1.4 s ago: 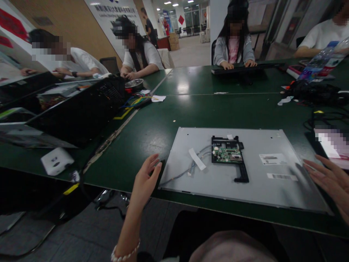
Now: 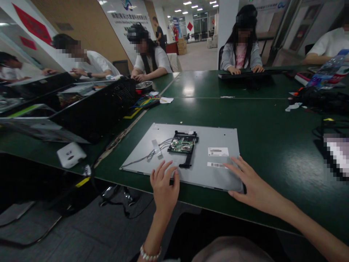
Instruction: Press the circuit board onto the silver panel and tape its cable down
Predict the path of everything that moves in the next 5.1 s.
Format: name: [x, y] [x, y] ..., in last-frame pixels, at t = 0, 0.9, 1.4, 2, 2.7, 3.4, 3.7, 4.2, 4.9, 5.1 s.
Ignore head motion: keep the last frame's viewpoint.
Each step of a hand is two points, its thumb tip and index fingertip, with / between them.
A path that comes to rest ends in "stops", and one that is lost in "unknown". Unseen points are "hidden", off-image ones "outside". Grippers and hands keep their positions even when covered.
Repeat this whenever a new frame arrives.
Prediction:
silver panel: [188, 155] [175, 151] [172, 150] stops
circuit board in black bracket: [182, 145] [182, 145] [165, 141] [161, 134] stops
long white tape strip: [157, 149] [157, 149] [157, 149] [157, 149] [157, 149] [138, 137] [141, 140] [141, 139] [165, 117] [165, 118]
left hand: [176, 172]/[178, 169] [176, 172]/[177, 167] [172, 163]/[169, 155] [167, 145]/[163, 146] [167, 148]/[163, 151] [140, 136]/[138, 137] [140, 144]/[139, 145] [137, 141]/[137, 144] [161, 122]/[160, 123] [153, 124]/[152, 121]
right hand: [232, 190]/[225, 166] [211, 192]/[204, 170] [205, 190]/[198, 171] [205, 190]/[198, 171] unknown

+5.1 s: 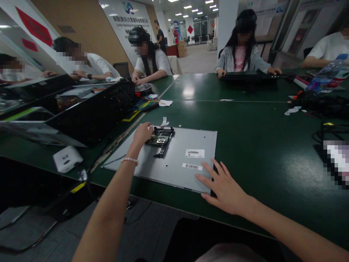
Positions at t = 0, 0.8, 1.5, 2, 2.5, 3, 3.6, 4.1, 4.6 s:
silver panel: [168, 155] [168, 155] [168, 155] [168, 155] [174, 169] [187, 168] [199, 174] [219, 176] [237, 178]
left hand: [152, 128]/[151, 125] [167, 144]/[161, 135] [136, 142]/[133, 140] [130, 144]/[131, 144] unknown
right hand: [203, 197]/[196, 177] [203, 198]/[196, 178] [210, 201]/[201, 181] [224, 188]/[218, 166] [240, 160]/[228, 149] [265, 163]/[248, 151] [293, 171]/[276, 158] [317, 178]/[300, 161] [332, 186]/[321, 166]

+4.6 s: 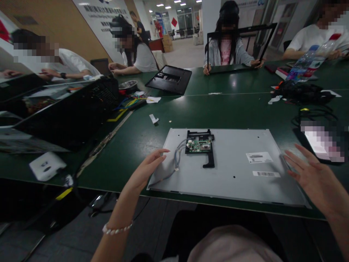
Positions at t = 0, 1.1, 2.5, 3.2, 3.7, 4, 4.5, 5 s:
silver panel: [224, 164] [231, 164] stops
circuit board in black bracket: [199, 144] [199, 144] [229, 155] [224, 156] stops
short white tape piece: [155, 121] [155, 121] [155, 121] [156, 121] [156, 122] [156, 129] stops
left hand: [166, 157]/[169, 153] [192, 156]/[190, 135] [220, 173]/[222, 141] [156, 124]/[157, 121] [154, 124]/[155, 127] [153, 132]/[153, 135] [156, 133]/[157, 131] [156, 133]/[157, 133]
right hand: [304, 161]/[296, 146] [236, 160]/[233, 133] [240, 166]/[237, 135] [241, 164]/[239, 140] stops

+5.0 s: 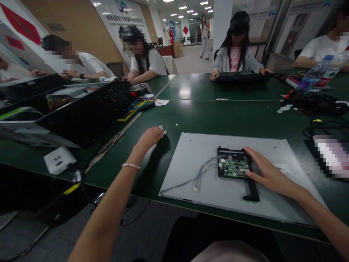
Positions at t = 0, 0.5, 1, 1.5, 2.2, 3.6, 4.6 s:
long white tape strip: [161, 128] [161, 128] [161, 128] [161, 128] [161, 128] [161, 133] [204, 167]
short white tape piece: [164, 132] [164, 131] [185, 128] [238, 146] [240, 146] [238, 149] [238, 149]
left hand: [163, 135]/[164, 135] [164, 134]/[167, 133] [183, 126]/[185, 126] [231, 142]/[234, 142] [233, 143]/[237, 142] [164, 139]/[162, 135] [206, 181]/[213, 180]
right hand: [247, 172]/[245, 149] [247, 172]/[244, 149] [247, 171]/[244, 149] [247, 171]/[245, 147] [247, 171]/[246, 147] [252, 168]/[250, 146] [255, 166]/[252, 146]

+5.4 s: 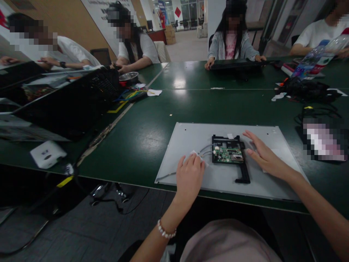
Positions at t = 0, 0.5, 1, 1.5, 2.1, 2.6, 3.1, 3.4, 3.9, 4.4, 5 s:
silver panel: [231, 159] [231, 159] [231, 159] [231, 159] [225, 156] [211, 155] [194, 152] [187, 151] [178, 149] [168, 146] [163, 143]
long white tape strip: [196, 156] [198, 155] [200, 154] [203, 156] [140, 136] stops
left hand: [202, 163]/[202, 161] [207, 164]/[204, 160] [208, 164]/[202, 159] [201, 163]/[200, 155] [196, 165]/[198, 158] [195, 166]/[198, 159] [194, 165]/[197, 159] stops
right hand: [247, 152]/[245, 132] [271, 152]/[273, 134] [304, 164]/[301, 149] [305, 165]/[305, 150] [287, 173]/[289, 150] [262, 187]/[259, 157] [239, 186]/[234, 161] [227, 184]/[221, 160] [212, 181]/[209, 160] [198, 176]/[196, 158] [193, 164]/[192, 151]

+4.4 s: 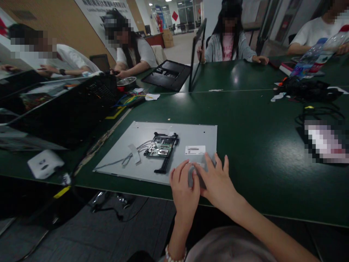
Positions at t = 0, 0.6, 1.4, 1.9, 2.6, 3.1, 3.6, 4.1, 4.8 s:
silver panel: [166, 153] [161, 150] [157, 147] stops
circuit board in black bracket: [161, 146] [161, 146] [161, 146] [161, 146] [147, 130] [150, 131] stops
long white tape strip: [135, 154] [135, 154] [135, 154] [135, 154] [135, 154] [135, 154] [129, 147] [126, 143] [140, 105]
left hand: [193, 173]/[194, 166] [192, 173]/[193, 164] [179, 170]/[171, 162] [171, 166]/[166, 160] [155, 141]/[149, 146] [151, 141]/[146, 143] unknown
right hand: [198, 184]/[195, 164] [192, 172]/[191, 157] [190, 181]/[190, 158] [187, 177]/[188, 156] stops

